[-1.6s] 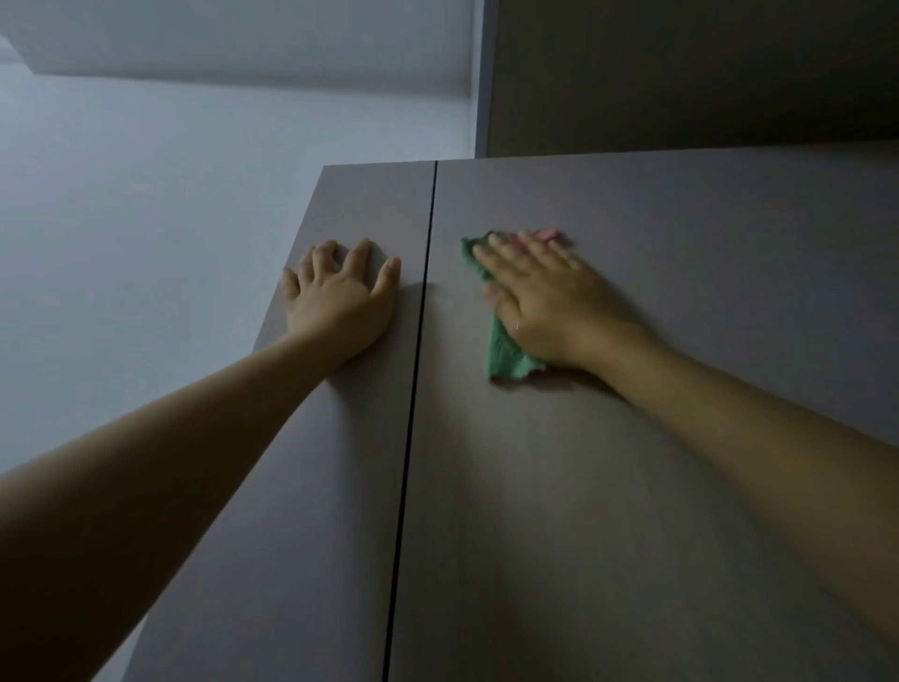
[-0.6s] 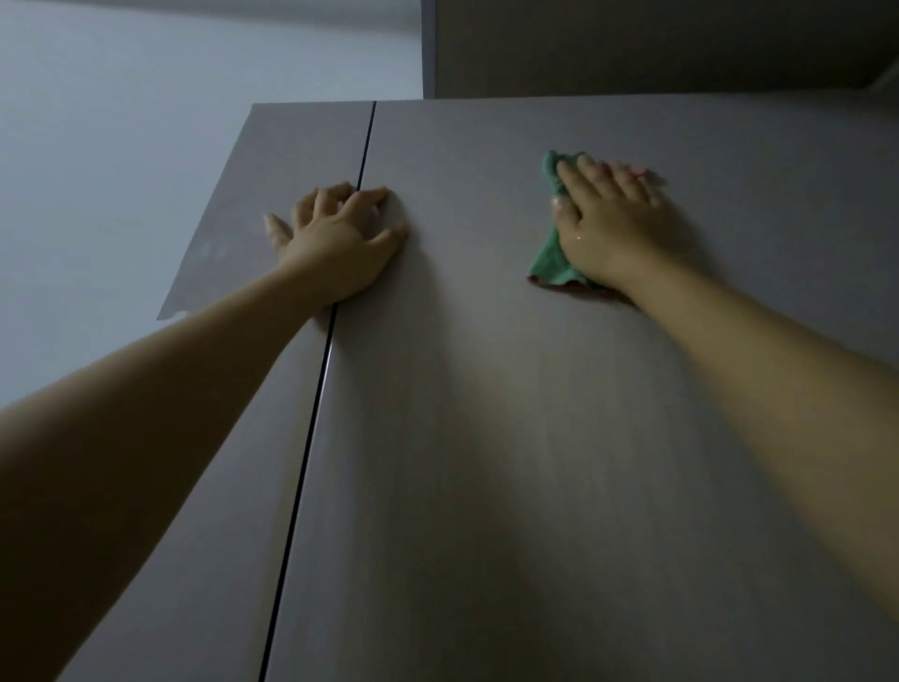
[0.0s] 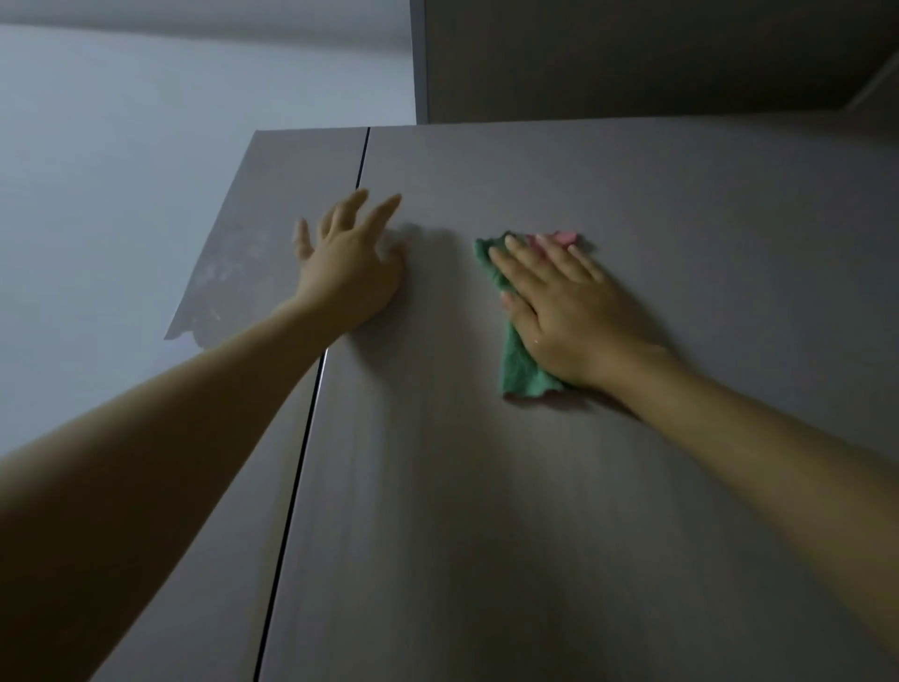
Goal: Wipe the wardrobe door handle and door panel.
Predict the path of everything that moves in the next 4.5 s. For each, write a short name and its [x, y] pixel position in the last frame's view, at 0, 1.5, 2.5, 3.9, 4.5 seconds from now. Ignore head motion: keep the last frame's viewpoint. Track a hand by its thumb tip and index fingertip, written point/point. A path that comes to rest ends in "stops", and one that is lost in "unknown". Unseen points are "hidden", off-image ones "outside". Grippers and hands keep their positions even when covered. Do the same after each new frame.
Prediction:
green and pink cleaning cloth: [537, 312] [687, 270] [794, 319] outside outside
left hand: [398, 243]/[391, 194] [465, 262]/[452, 223] [632, 269]/[599, 227] [769, 286]/[711, 244] [832, 318]/[712, 251]
right hand: [506, 285]/[501, 235] [657, 244]/[662, 204] [770, 289]/[737, 240] [867, 270]/[860, 220] outside

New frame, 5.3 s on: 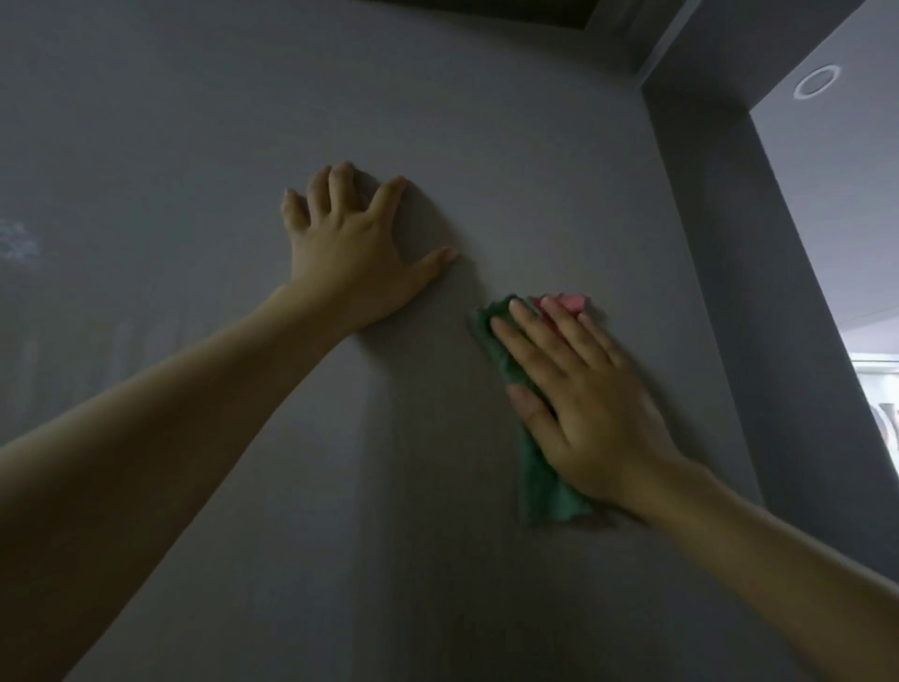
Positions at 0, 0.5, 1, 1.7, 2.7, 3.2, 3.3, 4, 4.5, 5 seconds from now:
green and pink cleaning cloth: [553, 405] [603, 351] [474, 344] [310, 380] [130, 450] [112, 409] [127, 342] outside outside outside
left hand: [452, 251]/[398, 174] [406, 284]/[378, 214] [290, 247]/[289, 209] [144, 215]/[169, 194] [28, 274]/[82, 208] outside outside outside outside outside
right hand: [507, 383]/[498, 321] [562, 324]/[570, 266] [433, 311]/[459, 251] [259, 346]/[285, 279] [84, 405]/[112, 328] [55, 382]/[82, 309] [66, 319]/[108, 248] outside outside outside

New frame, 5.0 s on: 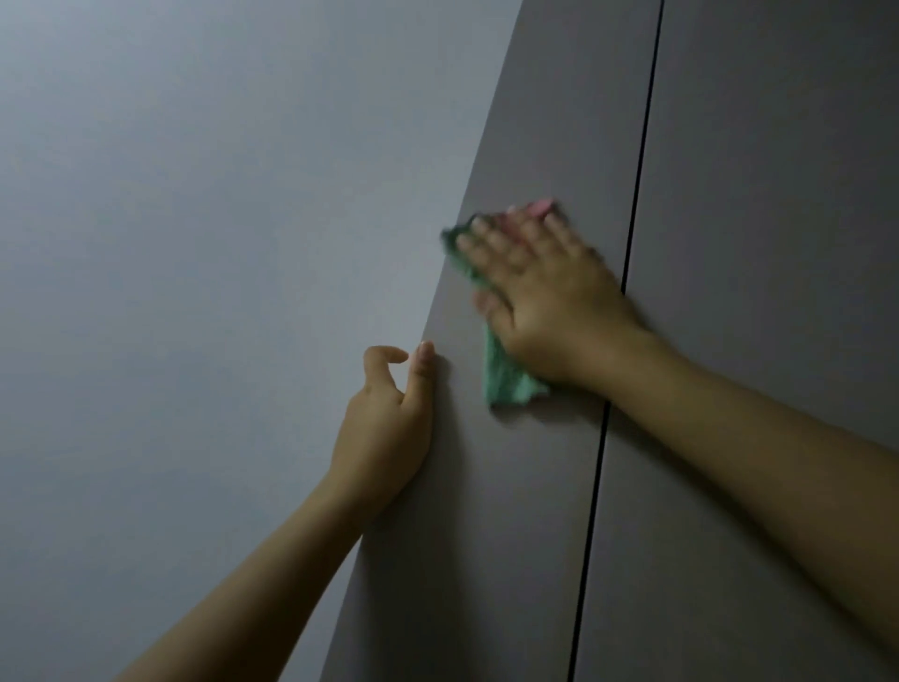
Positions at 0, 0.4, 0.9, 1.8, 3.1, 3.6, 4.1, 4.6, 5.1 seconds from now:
green and pink cleaning cloth: [517, 302] [510, 346] [588, 486] [652, 473] [816, 449] outside outside outside outside
left hand: [428, 346]/[414, 352] [422, 345]/[408, 355] [462, 398]/[420, 364] [449, 407]/[413, 365] [622, 414]/[527, 352] [642, 424]/[527, 348] [673, 420]/[576, 328] [777, 427]/[691, 341] [884, 448]/[756, 346]
right hand: [475, 284]/[467, 222] [467, 335]/[446, 276] [548, 467]/[522, 392] [610, 440]/[593, 362] [771, 419]/[758, 343] [860, 355]/[875, 284] [872, 387]/outside outside outside

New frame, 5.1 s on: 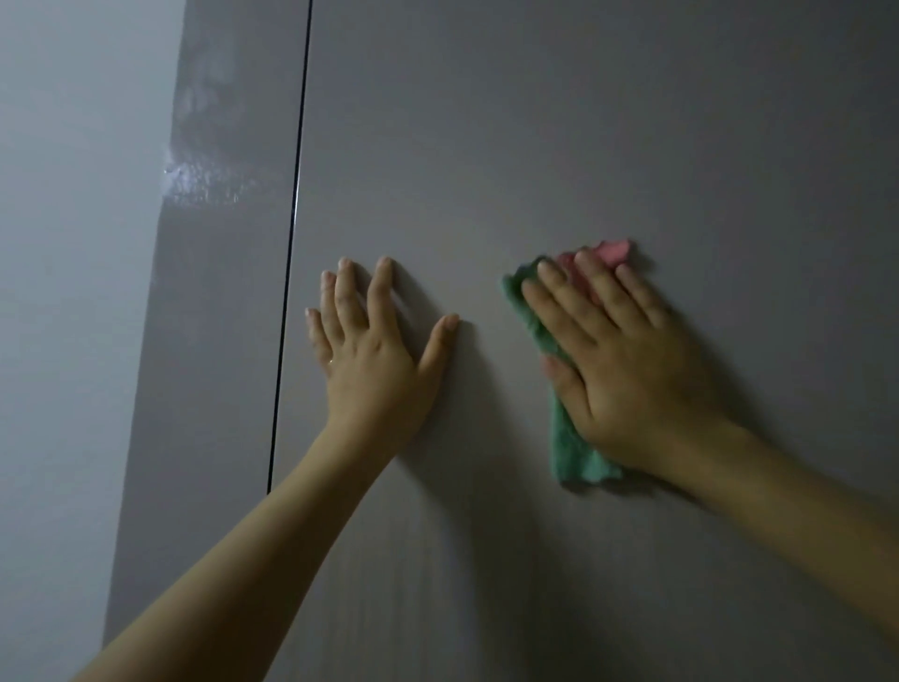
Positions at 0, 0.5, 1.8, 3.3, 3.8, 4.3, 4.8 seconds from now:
green and pink cleaning cloth: [587, 363] [674, 392] [897, 298] outside outside outside outside
left hand: [448, 312]/[379, 252] [450, 315]/[379, 258] [663, 316]/[622, 241] [864, 361]/[799, 261] [868, 361]/[791, 266] [874, 359]/[798, 263] [838, 382]/[735, 298]
right hand: [550, 342]/[540, 271] [637, 365]/[617, 296] [839, 285]/[821, 215] outside outside outside outside

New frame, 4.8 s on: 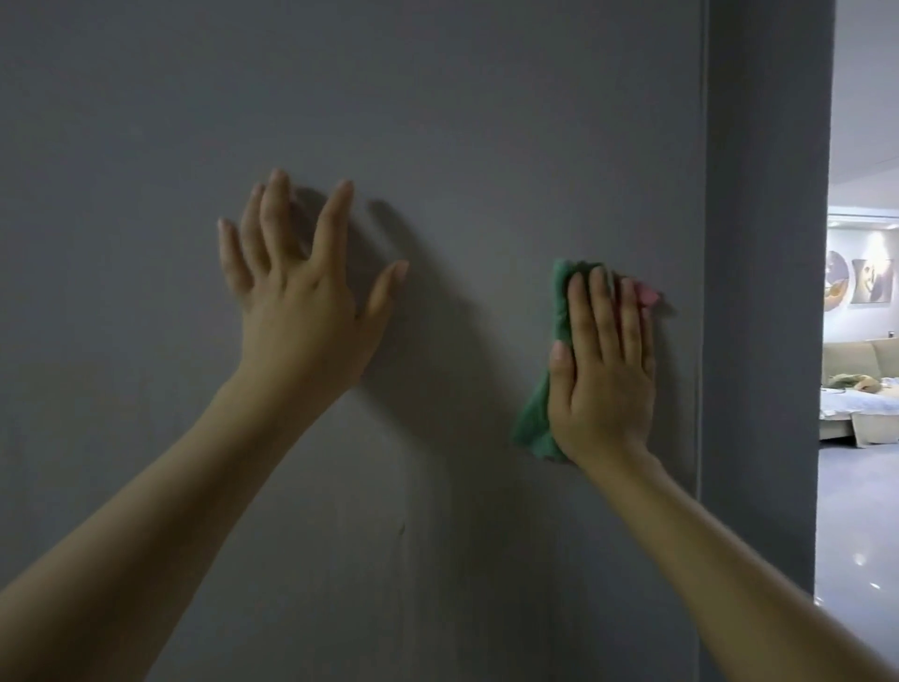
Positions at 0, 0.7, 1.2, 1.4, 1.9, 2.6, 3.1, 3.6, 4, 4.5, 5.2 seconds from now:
green and pink cleaning cloth: [583, 360] [457, 438] [400, 421] [398, 359] [278, 431] [241, 422] [137, 380] outside outside outside outside
left hand: [396, 257]/[335, 182] [342, 304]/[305, 230] [210, 337]/[182, 260] [189, 342]/[168, 263] [67, 395]/[50, 318] outside outside outside outside outside outside
right hand: [557, 337]/[582, 277] [422, 432]/[406, 368] [371, 413]/[352, 348] [368, 338]/[393, 273] [251, 411]/[276, 343] [214, 398]/[230, 327] [94, 359]/[118, 286] outside outside outside outside

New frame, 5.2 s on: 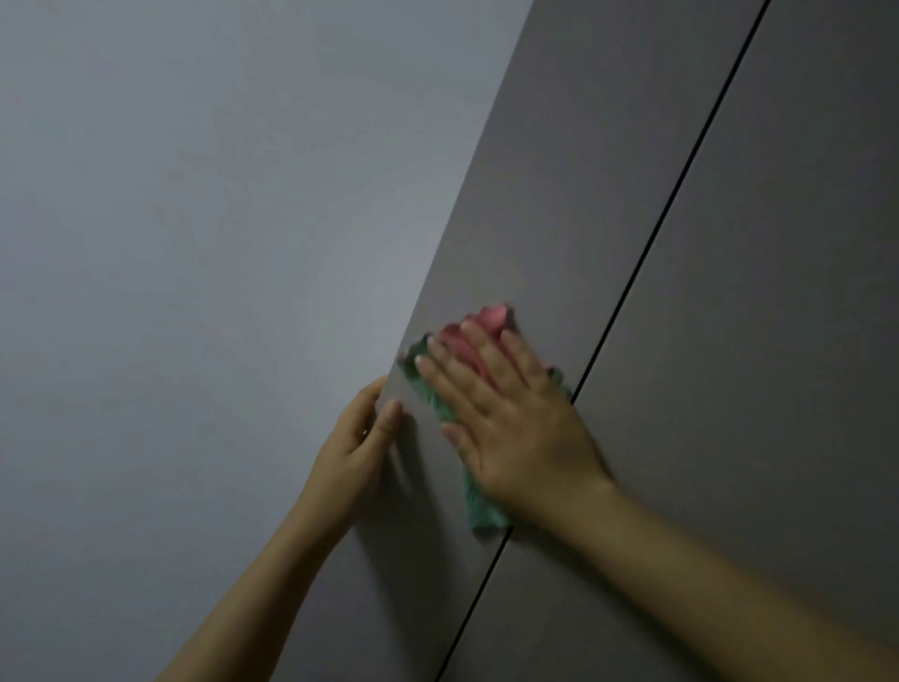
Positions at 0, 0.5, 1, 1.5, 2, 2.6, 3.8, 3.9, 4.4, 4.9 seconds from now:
green and pink cleaning cloth: [485, 415] [552, 451] [667, 532] [824, 559] outside [802, 625] outside outside outside outside
left hand: [403, 402]/[411, 375] [444, 423]/[407, 367] [516, 433]/[497, 360] [629, 468]/[601, 392] [657, 477]/[604, 390] [758, 532]/[718, 440] outside outside outside outside
right hand: [447, 397]/[434, 332] [516, 433]/[520, 367] [617, 502]/[629, 439] [784, 518]/[841, 467] [872, 479]/outside [753, 594]/[779, 531] outside outside outside outside

